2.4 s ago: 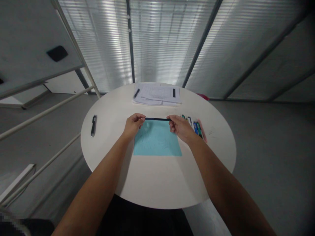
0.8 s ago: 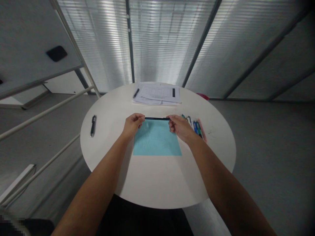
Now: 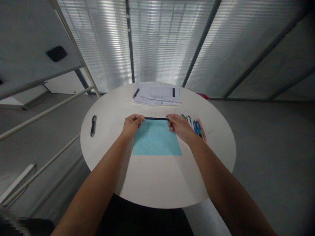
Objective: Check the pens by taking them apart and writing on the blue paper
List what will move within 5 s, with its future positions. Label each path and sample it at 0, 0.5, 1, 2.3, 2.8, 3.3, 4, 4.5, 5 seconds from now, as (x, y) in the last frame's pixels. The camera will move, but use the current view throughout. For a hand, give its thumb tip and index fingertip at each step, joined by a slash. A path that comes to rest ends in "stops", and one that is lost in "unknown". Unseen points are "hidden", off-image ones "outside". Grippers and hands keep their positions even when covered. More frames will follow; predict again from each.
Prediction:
black pen (barrel): (157, 119) (156, 118) (156, 117) (157, 119) (158, 120) (158, 120) (158, 118) (165, 114) (167, 114)
right hand: (168, 117)/(167, 118) (167, 118)/(167, 117) (167, 120)/(167, 118) (167, 117)/(167, 118) (167, 116)/(165, 121) (166, 117)/(165, 120) (168, 118)/(167, 117) (175, 115)/(175, 115) (178, 114)/(178, 114)

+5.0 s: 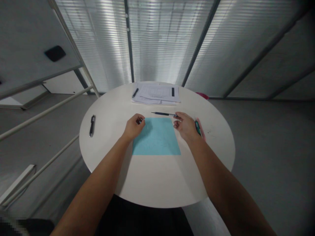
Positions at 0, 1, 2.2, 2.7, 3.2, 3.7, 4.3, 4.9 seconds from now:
black pen (barrel): (166, 114) (163, 118) hidden (172, 117) (173, 118) (165, 118) (159, 124) (158, 125)
thin pen ink refill: (153, 113) (149, 123) (150, 127) (150, 127) (150, 127) (150, 125) (149, 125) (149, 129)
left hand: (144, 121)/(144, 120) (147, 125)/(150, 124) (146, 126)/(147, 125) (145, 125)/(147, 126) (146, 125)/(148, 126) (145, 124)/(146, 123) (147, 125)/(148, 122) (155, 131)/(152, 128)

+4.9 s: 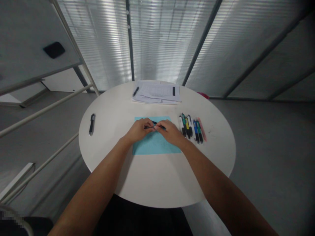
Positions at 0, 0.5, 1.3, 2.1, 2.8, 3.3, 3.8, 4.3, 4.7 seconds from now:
black pen (barrel): (158, 125) (158, 125) (158, 123) (159, 124) (159, 124) (159, 124) (159, 124) (161, 119) (173, 114)
left hand: (155, 130)/(152, 128) (156, 130)/(154, 128) (148, 124)/(146, 123) (146, 124)/(145, 123) (129, 112)/(130, 111) (129, 112)/(131, 112) (131, 113)/(133, 112) stops
right hand: (155, 127)/(156, 130) (155, 127)/(156, 130) (156, 129)/(156, 130) (155, 131)/(155, 132) (178, 114)/(178, 115) (176, 114)/(175, 115) (162, 126)/(159, 123) (167, 120)/(162, 119) (168, 116)/(170, 117)

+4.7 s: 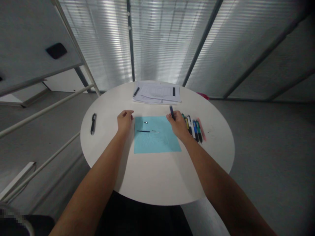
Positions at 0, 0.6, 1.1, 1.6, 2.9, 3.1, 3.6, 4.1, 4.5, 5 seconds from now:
black pen (barrel): (173, 114) (157, 132) (156, 132) (157, 128) (162, 120) (164, 120) (161, 124) stops
thin pen ink refill: (148, 132) (148, 132) (148, 130) (148, 129) (147, 115) (142, 112) stops
left hand: (132, 113)/(134, 112) (132, 113)/(134, 113) (132, 113)/(134, 113) (132, 113)/(134, 113) (149, 115)/(149, 120) (142, 111)/(144, 115) (144, 112)/(144, 114) stops
right hand: (168, 115)/(169, 116) (158, 132)/(151, 129) (157, 131)/(152, 131) (159, 128)/(154, 128) (159, 122)/(157, 122) (161, 121)/(158, 114) (159, 125)/(156, 115) (159, 126)/(155, 115) (160, 126)/(155, 116) (159, 127)/(155, 119)

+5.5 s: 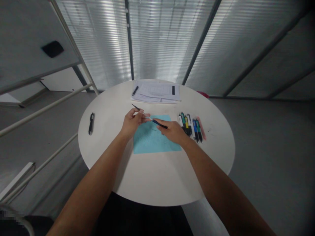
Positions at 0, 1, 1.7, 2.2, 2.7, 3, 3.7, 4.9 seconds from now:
left hand: (144, 110)/(141, 112) (148, 115)/(145, 115) (148, 114)/(145, 115) (147, 114)/(144, 115) (147, 115)/(144, 115) (147, 115)/(144, 115) (150, 116)/(147, 116) (152, 129)/(153, 128)

